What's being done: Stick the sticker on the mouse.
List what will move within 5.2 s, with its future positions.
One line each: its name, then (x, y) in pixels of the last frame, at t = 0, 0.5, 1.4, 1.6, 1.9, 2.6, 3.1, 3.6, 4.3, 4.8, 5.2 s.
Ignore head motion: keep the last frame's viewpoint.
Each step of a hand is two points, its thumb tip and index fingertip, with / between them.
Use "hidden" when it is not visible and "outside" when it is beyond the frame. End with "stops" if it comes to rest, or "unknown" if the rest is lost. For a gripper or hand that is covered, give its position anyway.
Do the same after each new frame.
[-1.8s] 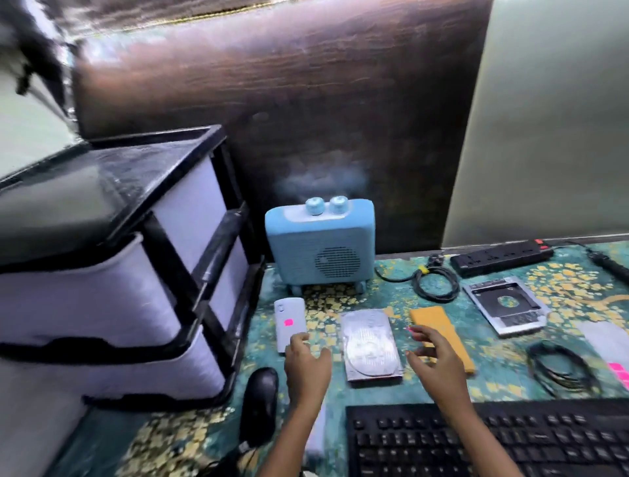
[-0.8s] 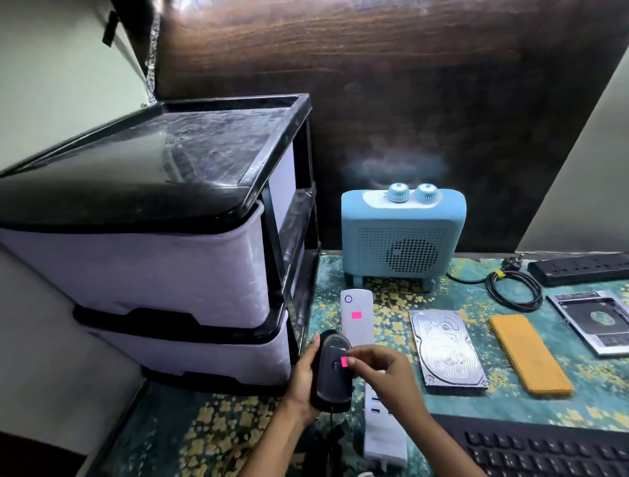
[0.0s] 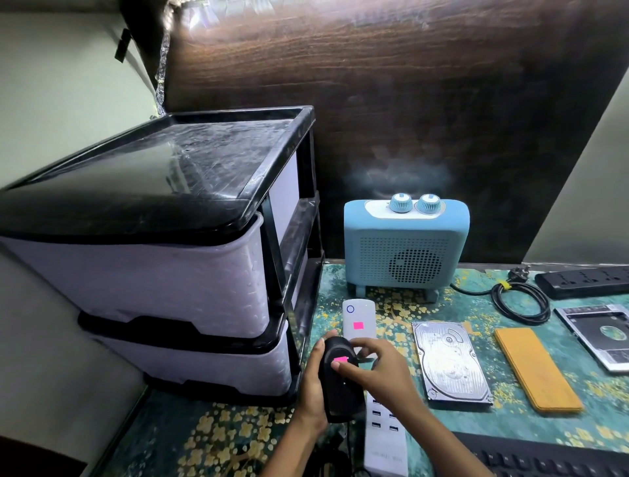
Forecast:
black computer mouse: (341, 380) (342, 385) (329, 397) (335, 379) stops
left hand: (329, 340)/(354, 337) (338, 342)/(363, 358) (358, 400)/(334, 391) (361, 385)/(345, 365) (445, 370)/(435, 346) outside outside outside outside outside outside
right hand: (333, 364)/(344, 344) (354, 372)/(347, 357) (407, 359)/(408, 337) (441, 364)/(442, 343) (531, 372)/(531, 356) outside outside outside outside outside outside

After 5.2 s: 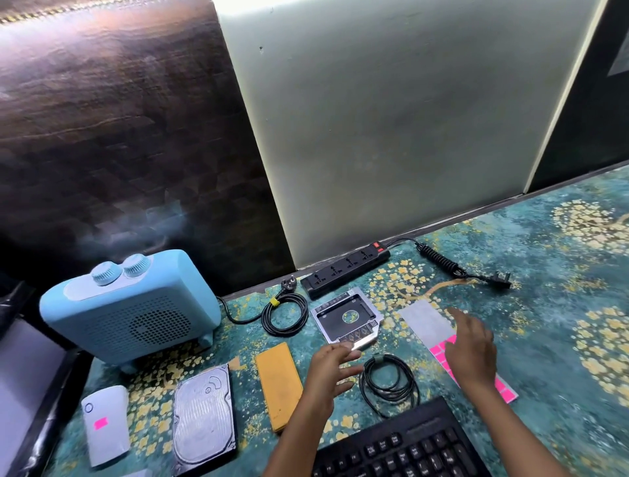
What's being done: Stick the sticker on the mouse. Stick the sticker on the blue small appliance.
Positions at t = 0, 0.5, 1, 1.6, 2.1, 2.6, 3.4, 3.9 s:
blue fan heater: (133, 311) (133, 311) (133, 311) (132, 312) (137, 283) (145, 310) (148, 339) (151, 338)
sheet of pink stickers: (454, 350) (297, 351) stops
small pink sticker: (372, 294) (290, 298) (214, 302) (200, 277) (222, 242) (213, 206) (171, 357) (175, 353)
left hand: (346, 345)/(355, 347) (268, 364)/(272, 363) (77, 362)/(52, 354) (99, 352)/(101, 319) (100, 331)/(86, 285) (79, 319)/(115, 314) (104, 316)/(121, 339) (106, 318)/(123, 335)
right hand: (449, 348)/(449, 316) (340, 349)/(336, 319) (191, 349)/(207, 297) (158, 333)/(200, 274) (179, 290)/(225, 236) (168, 263)/(225, 205) (168, 361)/(172, 348) (171, 356)/(185, 349)

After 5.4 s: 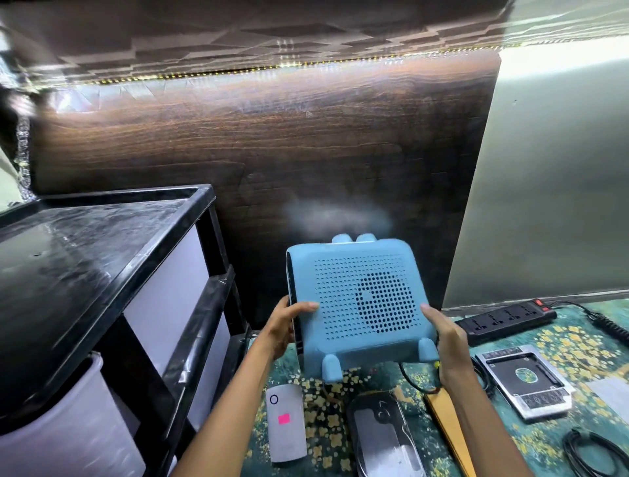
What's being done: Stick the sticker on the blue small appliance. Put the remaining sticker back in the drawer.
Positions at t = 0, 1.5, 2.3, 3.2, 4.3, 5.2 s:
blue fan heater: (360, 305) (344, 324) stops
sheet of pink stickers: (613, 399) (613, 399) outside outside hidden outside
lilac plastic drawer: (204, 388) (204, 388) (204, 388) (204, 388) outside outside
left hand: (320, 311)/(317, 297) (498, 435)/(494, 386) (609, 430)/(594, 394) (511, 440)/(518, 431) outside outside
right hand: (417, 307)/(410, 305) (573, 425)/(569, 390) outside (555, 465)/(543, 438) outside outside

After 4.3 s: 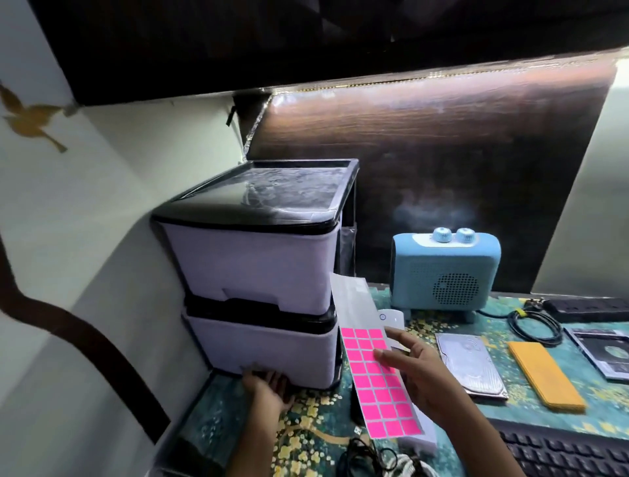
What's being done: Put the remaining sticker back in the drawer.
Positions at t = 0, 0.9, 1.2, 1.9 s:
sheet of pink stickers: (371, 356) (251, 378) (257, 368) hidden
lilac plastic drawer: (263, 350) (235, 417) (240, 402) (268, 341)
left hand: (252, 367)/(276, 368) (198, 416)/(202, 417) (219, 390)/(230, 391) (323, 347)/(292, 336)
right hand: (371, 360)/(367, 335) (265, 357)/(260, 340) (306, 350)/(294, 338) (470, 352)/(466, 336)

